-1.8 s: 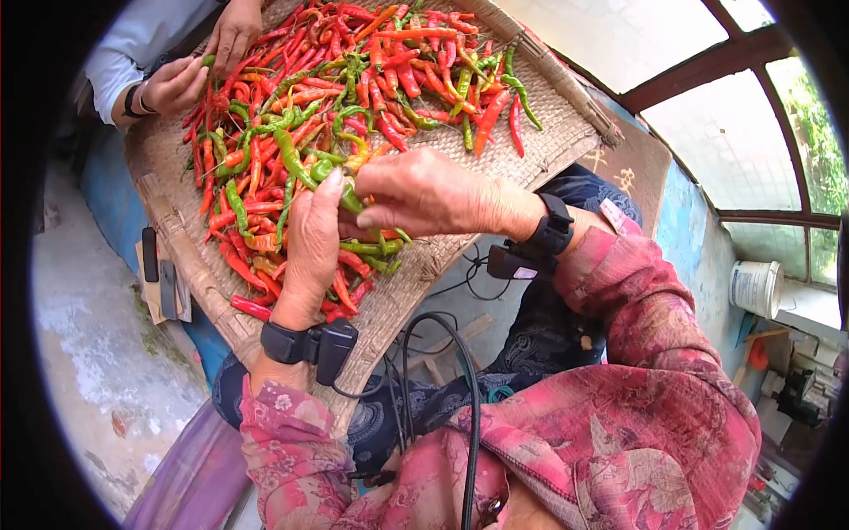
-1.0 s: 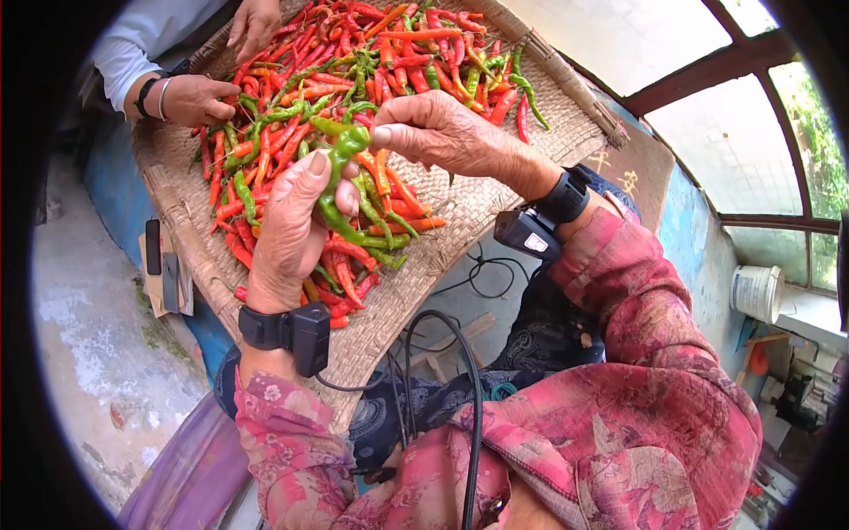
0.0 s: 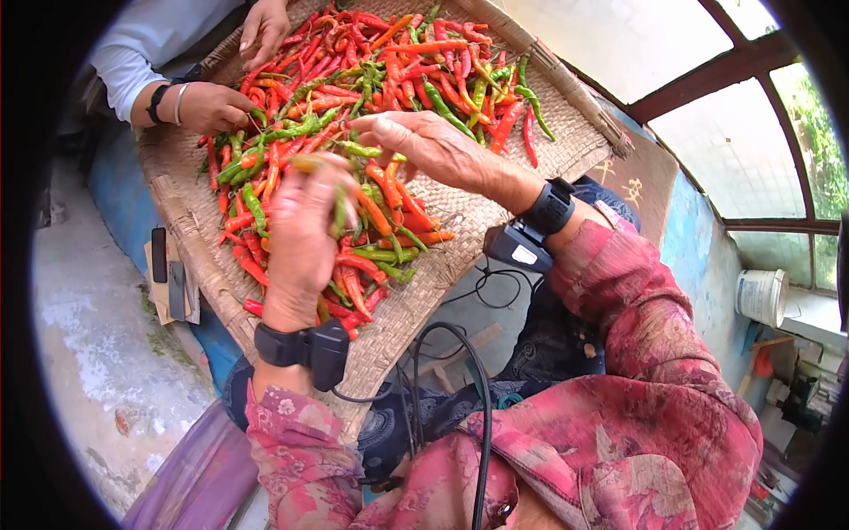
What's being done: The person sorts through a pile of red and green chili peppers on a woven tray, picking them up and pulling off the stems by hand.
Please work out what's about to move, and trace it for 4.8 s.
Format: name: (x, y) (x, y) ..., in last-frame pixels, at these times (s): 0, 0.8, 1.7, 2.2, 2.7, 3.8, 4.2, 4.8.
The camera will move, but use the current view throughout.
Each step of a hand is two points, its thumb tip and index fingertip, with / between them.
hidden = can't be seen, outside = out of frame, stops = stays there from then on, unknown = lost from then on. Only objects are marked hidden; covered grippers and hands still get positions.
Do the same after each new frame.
plump orange chili: hidden (386, 182) (357, 184) hidden hidden hidden hidden hidden
long thin red chili: hidden hidden hidden hidden hidden (382, 101) (351, 157) (220, 183)
left hand: (324, 175)/(340, 158) (353, 173)/(356, 160) (344, 171)/(345, 160) (199, 185)/(213, 148) (333, 169)/(341, 160) (320, 170)/(322, 162) (388, 194)/(381, 180) (223, 172)/(263, 146)
right hand: (373, 132)/(356, 131) (404, 206)/(403, 195) (371, 209)/(378, 203) (398, 129)/(389, 100) (383, 209)/(382, 201) (394, 134)/(398, 123) (372, 168)/(373, 176) (410, 131)/(411, 106)

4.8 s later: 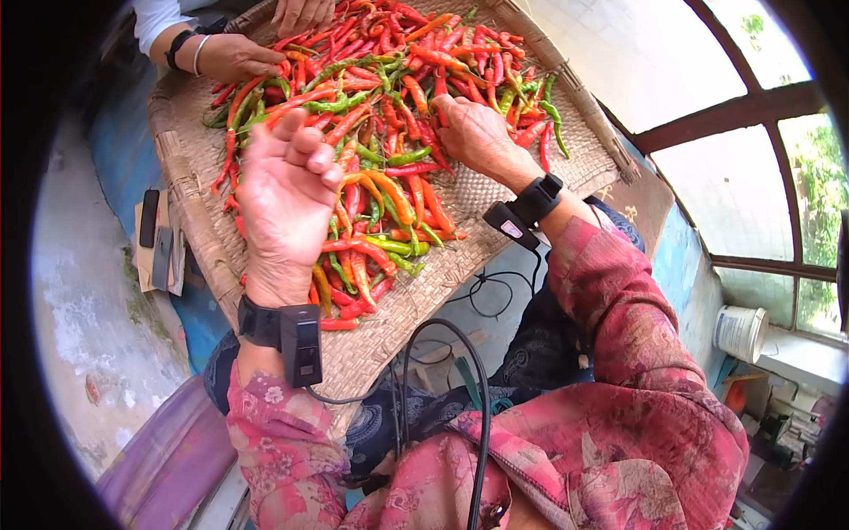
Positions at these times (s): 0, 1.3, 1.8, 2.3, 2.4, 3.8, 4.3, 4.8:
tapered bright green chili: hidden hidden (385, 163) (352, 156) (350, 156) (318, 174) stops
olive green chili: hidden (443, 127) (403, 150) (372, 142) (378, 170) (408, 162) hidden hidden
left hand: (251, 130)/(300, 111) (330, 138)/(349, 127) (366, 143)/(384, 140) (364, 142)/(367, 143) (362, 144)/(365, 146) (394, 166)/(401, 170) (258, 121)/(231, 99) (395, 168)/(396, 158)
right hand: (436, 127)/(441, 103) (441, 146)/(462, 144) (421, 178)/(416, 174) (395, 163)/(398, 160) (384, 188)/(385, 179) (433, 147)/(437, 141) (433, 165)/(435, 149) (399, 185)/(395, 184)

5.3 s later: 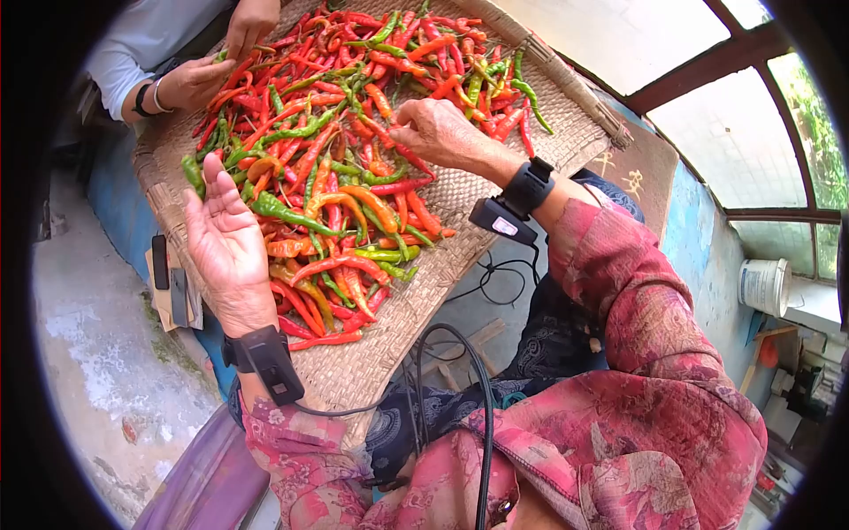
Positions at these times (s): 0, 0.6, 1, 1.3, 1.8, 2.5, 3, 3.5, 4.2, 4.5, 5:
orange chili with green tip: hidden (375, 136) (336, 192) (302, 183) (234, 160) hidden hidden hidden hidden hidden hidden
plump red chili: hidden hidden (390, 187) (375, 131) (382, 143) (292, 149) (235, 159) hidden hidden hidden hidden
left hand: (185, 191)/(202, 165) (308, 175)/(318, 155) (374, 183)/(380, 175) (321, 170)/(332, 166) (216, 167)/(228, 147) (235, 165)/(272, 141) (194, 194)/(220, 167) (302, 172)/(320, 157) (221, 180)/(255, 152) (234, 175)/(268, 153) (398, 199)/(376, 164)
right hand: (393, 134)/(403, 126) (393, 152)/(407, 132) (384, 209)/(394, 173) (384, 144)/(385, 140) (364, 165)/(391, 174) (345, 195)/(366, 204) (365, 138)/(369, 140) (353, 158)/(350, 141) (367, 150)/(380, 151) (371, 178)/(380, 160) (370, 175)/(375, 161)

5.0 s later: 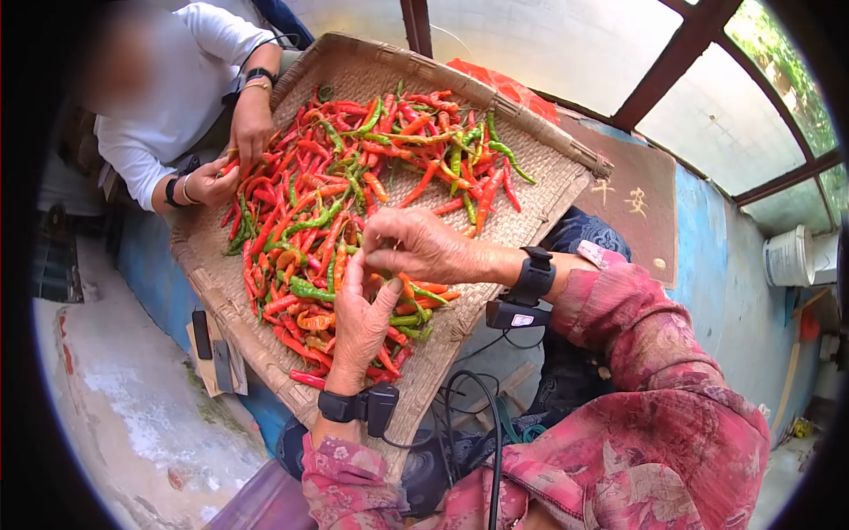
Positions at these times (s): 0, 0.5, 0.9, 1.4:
short orange chili: (378, 276) (262, 279) (244, 308) (244, 308)
long yellow chili: hidden hidden (381, 203) (355, 223)
left hand: (397, 275)/(378, 247) (264, 272)/(247, 251) (298, 269)/(280, 246) (373, 266)/(388, 256)
right hand: (371, 261)/(374, 249) (435, 161)/(433, 129) (410, 218)/(416, 207) (386, 245)/(382, 230)

